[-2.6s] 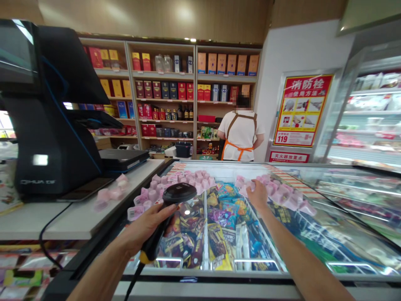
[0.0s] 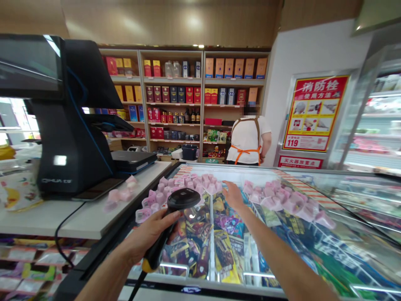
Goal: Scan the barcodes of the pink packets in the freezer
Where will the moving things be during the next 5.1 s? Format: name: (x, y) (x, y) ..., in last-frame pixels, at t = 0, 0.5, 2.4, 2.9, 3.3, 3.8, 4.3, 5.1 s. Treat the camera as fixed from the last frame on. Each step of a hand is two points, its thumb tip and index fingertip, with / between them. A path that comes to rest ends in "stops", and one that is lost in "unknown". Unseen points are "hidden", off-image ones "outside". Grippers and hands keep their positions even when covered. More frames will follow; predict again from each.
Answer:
black and yellow barcode scanner: (172, 217) (174, 220) hidden hidden hidden (159, 241) (167, 243) (197, 232)
pile of pink jelly packets: (179, 188) (179, 188) (179, 189) (173, 188) (172, 196) (171, 213) stops
pink jelly packet: hidden hidden hidden hidden hidden (223, 228) (223, 228) (243, 203)
right hand: (226, 189)/(223, 182) (223, 186)/(220, 184) (202, 180)/(201, 180) (200, 183)/(197, 185) (187, 179)/(185, 178) (210, 181)/(209, 180) (227, 220)/(225, 205) (242, 191)/(238, 192)

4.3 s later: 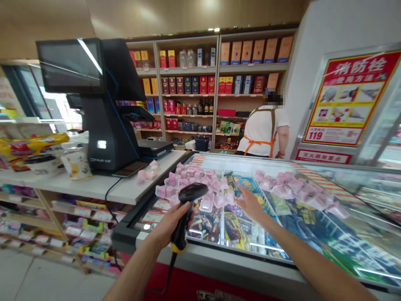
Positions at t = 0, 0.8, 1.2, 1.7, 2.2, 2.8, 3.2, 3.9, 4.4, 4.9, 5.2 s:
black and yellow barcode scanner: (187, 207) (211, 200) (217, 183) (208, 190) (219, 196) (208, 192) (202, 193) (213, 195) (210, 194) (215, 198) (212, 192)
pink jelly packet: (230, 197) (252, 179) (266, 176) (265, 173) hidden hidden hidden hidden hidden hidden hidden
pink jelly packet: hidden hidden hidden (228, 193) (257, 179) (265, 182) (260, 189) hidden hidden hidden hidden
pink jelly packet: hidden hidden hidden hidden hidden (221, 197) (220, 197) (251, 177) (256, 176) (256, 174) (254, 174)
left hand: (191, 202)/(193, 209) (219, 196)/(216, 204) (225, 176)/(221, 183) (214, 184)/(215, 191) (225, 191)/(225, 198) (214, 188)/(212, 196) (208, 187)/(208, 195) (219, 190)/(219, 198) (216, 189)/(215, 197) (221, 193)/(219, 201) (219, 187)/(219, 196)
right hand: (237, 200)/(235, 188) (252, 176)/(248, 177) (266, 179)/(266, 173) (231, 194)/(227, 188) (260, 177)/(261, 179) (266, 182)/(265, 176) (229, 191)/(227, 185) (253, 177)/(253, 178) (259, 176)/(260, 177) (259, 173)/(259, 175) (258, 172)/(257, 174)

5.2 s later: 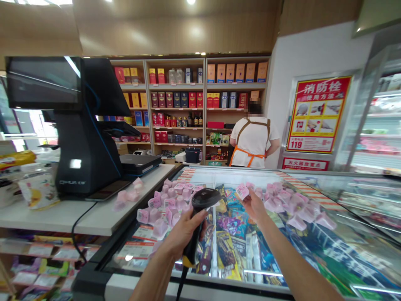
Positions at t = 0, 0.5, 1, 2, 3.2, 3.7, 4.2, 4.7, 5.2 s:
black and yellow barcode scanner: (199, 216) (203, 214) (206, 215) (184, 213) (208, 216) (183, 209) (179, 212) (194, 212) (202, 212)
pink jelly packet: hidden hidden hidden (213, 198) (246, 185) (283, 176) hidden hidden hidden
pink jelly packet: hidden hidden hidden hidden hidden (203, 204) (203, 204) (227, 191) (237, 188)
left hand: (207, 210)/(207, 219) (211, 208)/(210, 219) (212, 208)/(211, 219) (191, 208)/(191, 217) (214, 208)/(213, 219) (191, 201)/(190, 210) (186, 203)/(186, 213) (200, 207)/(198, 218) (208, 205)/(207, 216)
right hand: (248, 187)/(247, 189) (249, 183)/(248, 186) (250, 183)/(247, 186) (249, 198)/(245, 197) (248, 184)/(248, 183) (278, 181)/(280, 177) unknown

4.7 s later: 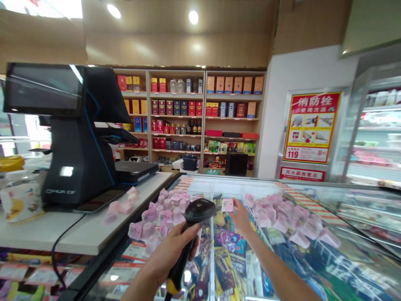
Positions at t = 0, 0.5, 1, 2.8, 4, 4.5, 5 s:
black and yellow barcode scanner: (192, 230) (201, 230) (165, 231) (196, 225) (197, 230) (204, 231) (202, 231)
pink jelly packet: (227, 205) (238, 202) hidden hidden hidden hidden hidden
pink jelly packet: hidden hidden hidden hidden (231, 203) (241, 198) (239, 197)
left hand: (200, 225)/(197, 236) (208, 222)/(207, 234) (174, 225)/(173, 236) (204, 219)/(203, 229) (207, 225)/(203, 238) (211, 226)/(208, 239) (211, 225)/(208, 237)
right hand: (231, 211)/(229, 200) (242, 207)/(241, 198) (217, 222)/(216, 210) unknown

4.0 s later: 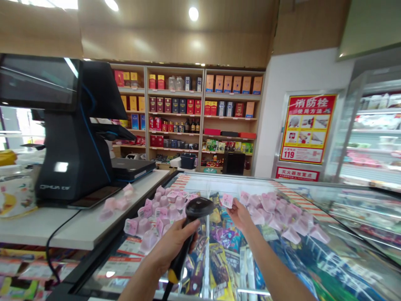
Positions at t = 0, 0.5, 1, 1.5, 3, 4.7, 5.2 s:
black and yellow barcode scanner: (192, 226) (199, 226) (197, 226) (202, 234) (224, 215) (296, 215) (281, 218)
pink jelly packet: (227, 201) (236, 196) (234, 195) (233, 193) hidden hidden hidden
pink jelly packet: (141, 268) (141, 268) hidden hidden (147, 266) (235, 202) (239, 202)
left hand: (201, 221)/(198, 233) (206, 222)/(202, 234) (206, 221)/(202, 233) (208, 230)/(206, 244) (150, 269)/(156, 251) (233, 205)/(231, 206) (201, 204)/(203, 203)
right hand: (233, 198)/(233, 201) (241, 195)/(240, 196) (239, 193)/(239, 195) (239, 191)/(238, 191) (225, 203)/(220, 209) (292, 205)/(289, 208) (277, 208)/(272, 209)

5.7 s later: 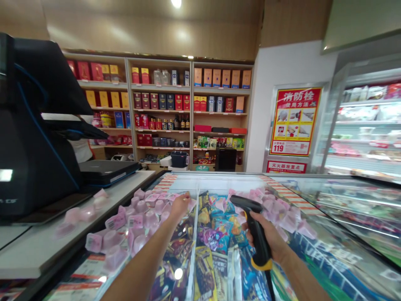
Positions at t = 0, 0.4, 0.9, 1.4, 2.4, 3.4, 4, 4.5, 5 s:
black and yellow barcode scanner: (254, 224) (246, 228) (261, 217) (265, 215) (234, 227) (247, 219) (236, 225) stops
pink jelly packet: (190, 204) (195, 199) (202, 205) (212, 201) hidden hidden hidden hidden hidden
pink jelly packet: hidden hidden hidden hidden hidden hidden (183, 201) (194, 197) (197, 202)
left hand: (191, 199)/(191, 199) (192, 193)/(193, 193) (201, 196)/(200, 196) (216, 199)/(214, 197) (190, 192)/(191, 193) unknown
right hand: (250, 212)/(243, 214) (244, 218)/(240, 231) (257, 206)/(253, 210) (262, 206)/(258, 207) (230, 217)/(226, 225) (243, 209)/(240, 212) (233, 215)/(228, 220) (228, 215)/(226, 228) (230, 213)/(227, 220)

